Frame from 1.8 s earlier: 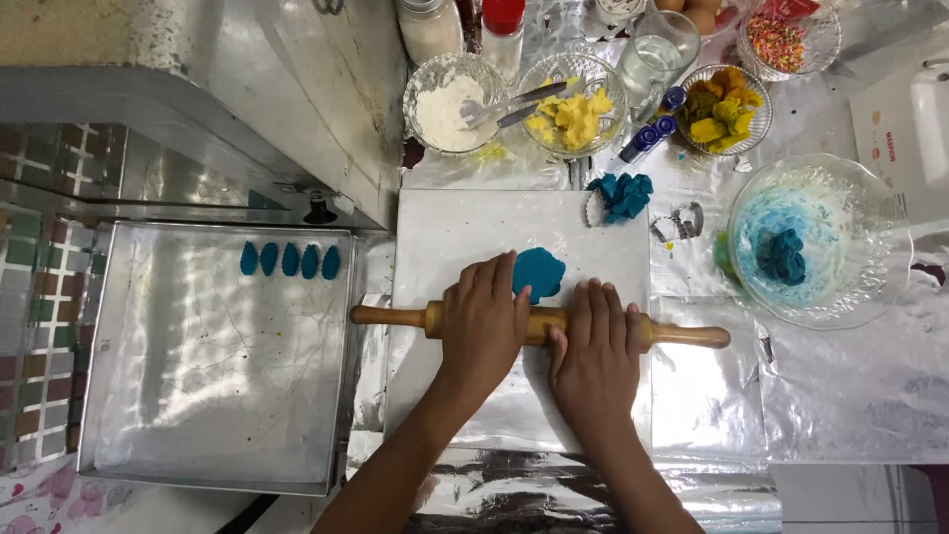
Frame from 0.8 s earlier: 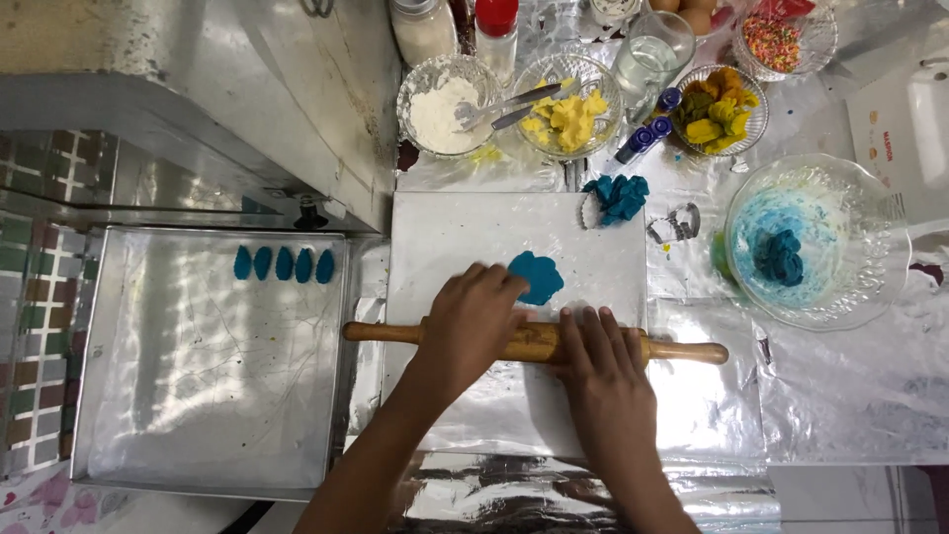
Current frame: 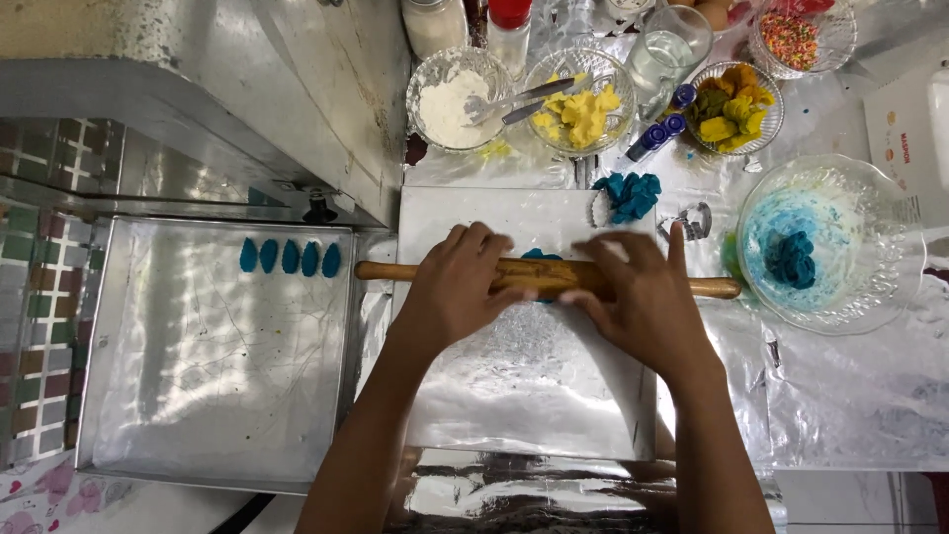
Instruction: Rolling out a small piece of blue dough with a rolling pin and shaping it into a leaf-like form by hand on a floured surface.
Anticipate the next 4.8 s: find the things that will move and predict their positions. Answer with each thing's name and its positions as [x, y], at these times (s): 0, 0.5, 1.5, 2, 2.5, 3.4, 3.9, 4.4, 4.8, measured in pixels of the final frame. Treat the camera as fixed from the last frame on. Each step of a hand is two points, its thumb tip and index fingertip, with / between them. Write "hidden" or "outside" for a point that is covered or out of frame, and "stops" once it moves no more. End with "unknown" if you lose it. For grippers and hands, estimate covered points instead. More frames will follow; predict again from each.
wooden rolling pin: [544, 277] [544, 266] [544, 311] [543, 264] [544, 289] [543, 257] [543, 255] [542, 287] [540, 312]
left hand: [525, 295]/[506, 249] [528, 176]/[515, 150] [538, 269]/[539, 224] [524, 172]/[510, 129] [532, 227]/[524, 184] [522, 158]/[507, 122] [525, 151]/[505, 117] [532, 222]/[528, 175] [530, 271]/[528, 219]
right hand: [570, 295]/[574, 245] [565, 183]/[579, 152] [564, 279]/[563, 235] [561, 185]/[578, 143] [558, 242]/[570, 198] [566, 171]/[579, 134] [567, 165]/[583, 130] [554, 243]/[572, 202] [557, 295]/[563, 246]

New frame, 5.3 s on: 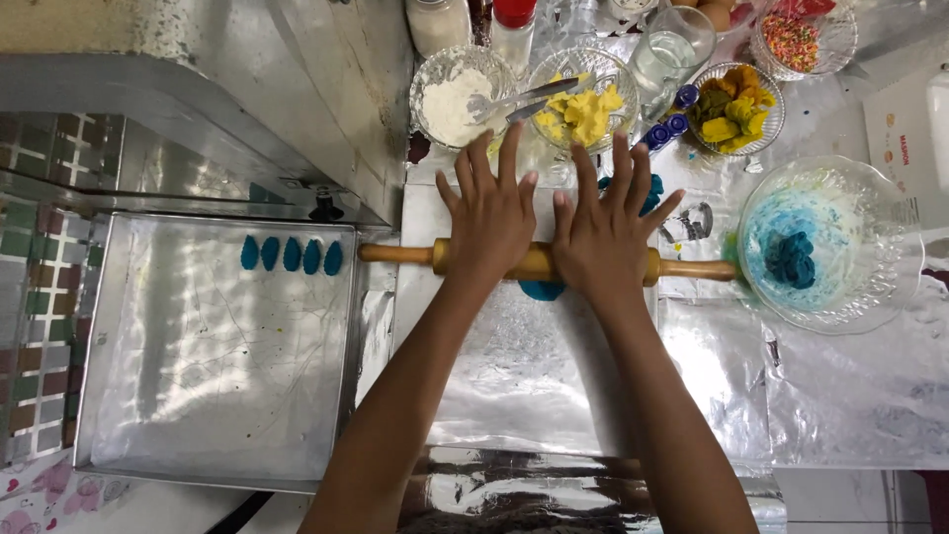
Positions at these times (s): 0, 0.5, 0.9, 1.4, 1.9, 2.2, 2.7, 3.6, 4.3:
wooden rolling pin: [544, 261] [545, 274] [546, 311] [544, 339] stops
metal leaf-shaped cookie cutter: [605, 210] [605, 210] [605, 210] [605, 210] [604, 213] [603, 215] [593, 219] [549, 263] [547, 261]
left hand: [530, 176]/[516, 122] [535, 197]/[522, 154] [537, 274]/[535, 228] [575, 253]/[575, 200] [602, 242]/[605, 192] [600, 238]/[600, 206] [584, 229]/[585, 205] [539, 276]/[549, 251] [538, 277]/[530, 240]
right hand: [560, 192]/[576, 146] [558, 218]/[569, 173] [551, 300]/[562, 257] [540, 358]/[564, 318] [538, 354]/[567, 311] [539, 355]/[566, 311] [538, 354]/[566, 312] [538, 354]/[566, 312] [555, 353]/[565, 310]

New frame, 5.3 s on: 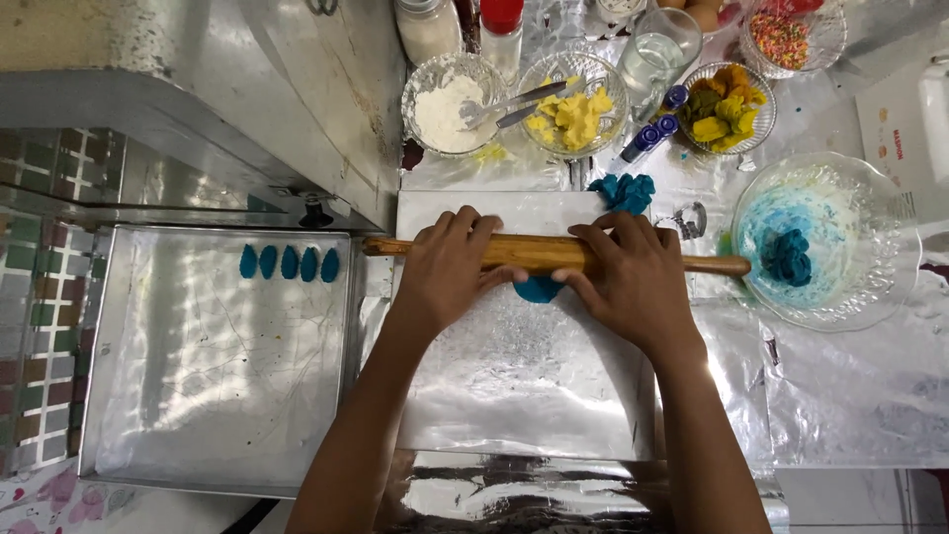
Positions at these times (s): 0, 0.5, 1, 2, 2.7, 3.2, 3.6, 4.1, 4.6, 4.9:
left hand: [517, 273]/[496, 227] [510, 212]/[490, 173] [501, 231]/[498, 203] [500, 211]/[501, 180] [500, 205]/[503, 175] [500, 212]/[503, 182] [499, 238]/[500, 213] [499, 228]/[502, 198] [502, 210]/[503, 178] [499, 234]/[502, 198]
right hand: [563, 269]/[575, 231] [571, 222]/[563, 191] [570, 239]/[556, 202] [569, 218]/[557, 175] [571, 212]/[560, 169] [570, 216]/[558, 172] [572, 242]/[562, 198] [571, 230]/[561, 186] [570, 210]/[561, 164] [570, 235]/[561, 188]

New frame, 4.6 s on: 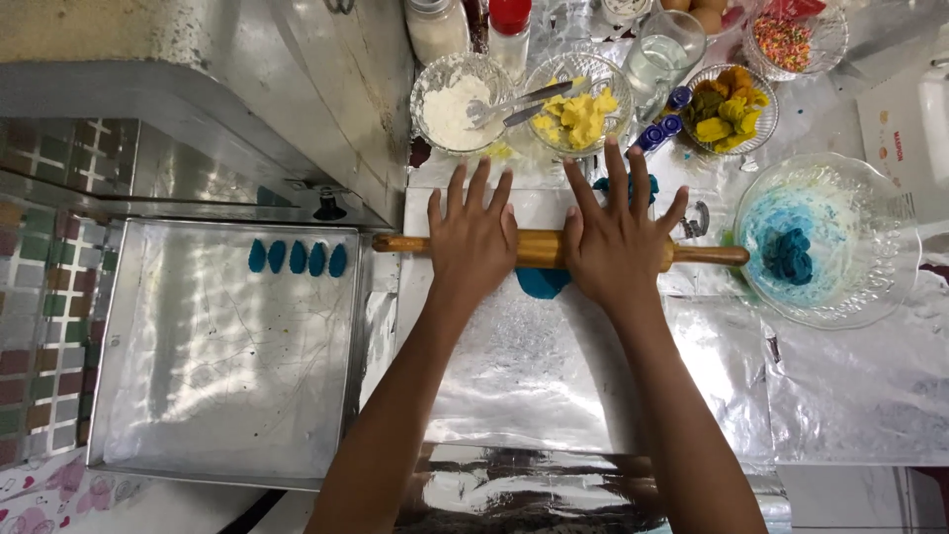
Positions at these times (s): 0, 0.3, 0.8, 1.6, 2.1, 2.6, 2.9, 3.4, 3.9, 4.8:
wooden rolling pin: [556, 249] [554, 261] [556, 259] [556, 257] [554, 259] [551, 285] [549, 324] stops
left hand: [509, 207]/[510, 175] [505, 230]/[508, 196] [505, 227]/[508, 192] [507, 221]/[510, 189] [510, 225]/[511, 198] [543, 313]/[514, 262] [535, 350]/[507, 299] [528, 280]/[524, 253] [535, 263]/[543, 249] [535, 257]/[543, 239]
right hand: [575, 207]/[567, 162] [575, 231]/[567, 185] [576, 228]/[567, 182] [575, 221]/[568, 179] [573, 225]/[567, 184] [571, 260]/[596, 265] [584, 279]/[590, 285] [584, 262]/[576, 249] [579, 271]/[571, 246] [576, 274]/[562, 258]

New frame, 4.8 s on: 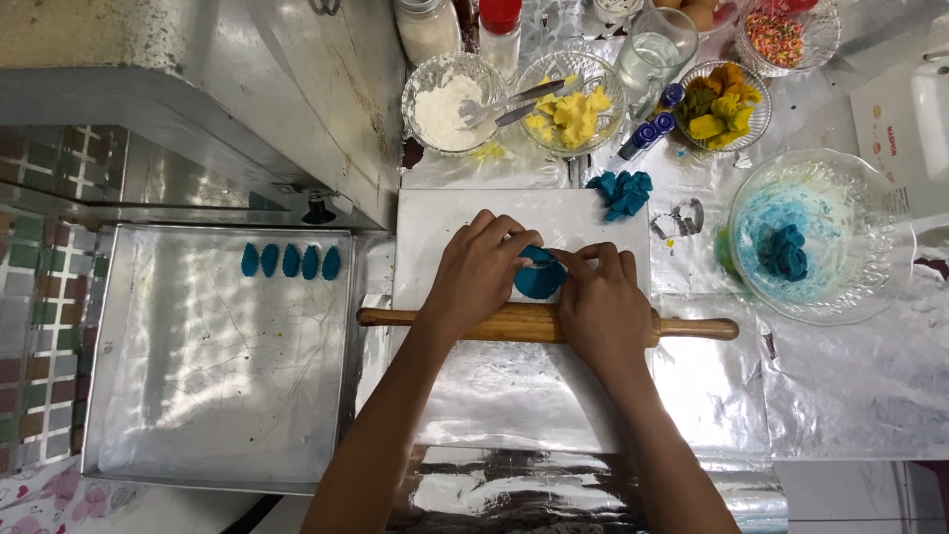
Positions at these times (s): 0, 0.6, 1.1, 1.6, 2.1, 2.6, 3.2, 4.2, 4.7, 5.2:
wooden rolling pin: [546, 323] [546, 323] [546, 323] [546, 323] [546, 323] [546, 323] [546, 323] [545, 334] [544, 337] [549, 293]
metal leaf-shaped cookie cutter: [538, 258] [515, 226] [517, 221] [519, 224] [518, 224] [517, 227] [511, 212] [538, 278] [536, 280] hidden
blue dough leaf cutout: [537, 257] [515, 226] [519, 219] [520, 224] stops
left hand: [529, 258]/[537, 240] [505, 238]/[513, 217] [504, 235]/[512, 226] [500, 240]/[518, 224] [501, 244]/[514, 223] [518, 241]/[508, 231] [509, 230]/[508, 202] [531, 287]/[540, 269] [492, 367]/[496, 311] [483, 314]/[497, 265]
right hand: [571, 275]/[557, 259] [566, 269]/[558, 246] [566, 269]/[562, 245] [564, 268]/[562, 246] [564, 268]/[561, 247] [562, 270]/[561, 249] [562, 270]/[560, 248] [579, 298]/[574, 254] [578, 298]/[579, 268] [590, 251]/[581, 250]

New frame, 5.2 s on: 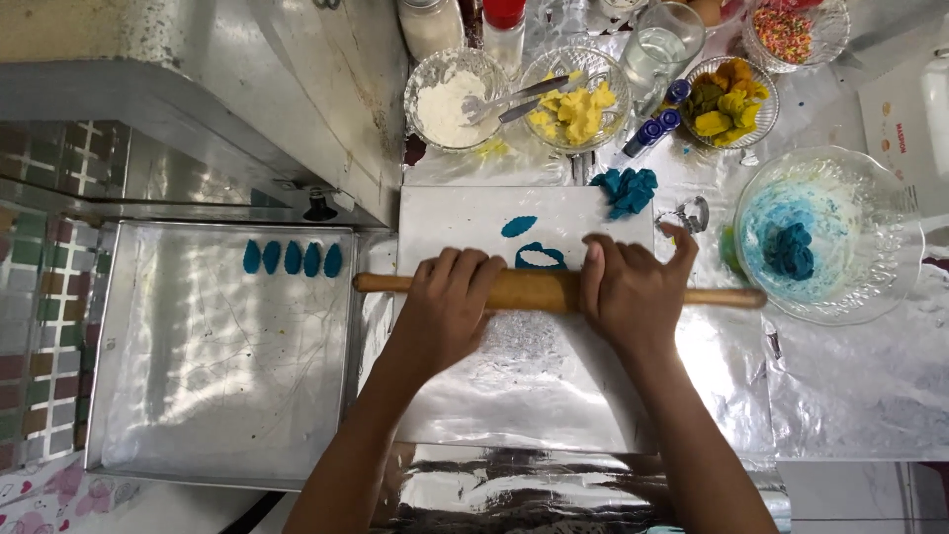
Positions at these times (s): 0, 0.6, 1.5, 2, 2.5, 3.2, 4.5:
wooden rolling pin: [553, 291] [552, 271] [555, 271] [556, 267] [555, 276] [556, 271] [556, 268]
left hand: [486, 312]/[500, 263] [518, 242]/[498, 228] [511, 231]/[529, 187] [510, 220]/[527, 170] [513, 233]/[529, 185] [510, 223]/[525, 172] [519, 211]/[523, 161]
right hand: [594, 249]/[585, 248] [579, 229]/[582, 233] [576, 229]/[570, 187] [574, 221]/[577, 172] [569, 237]/[577, 186] [560, 232]/[573, 178] [558, 227]/[571, 172]

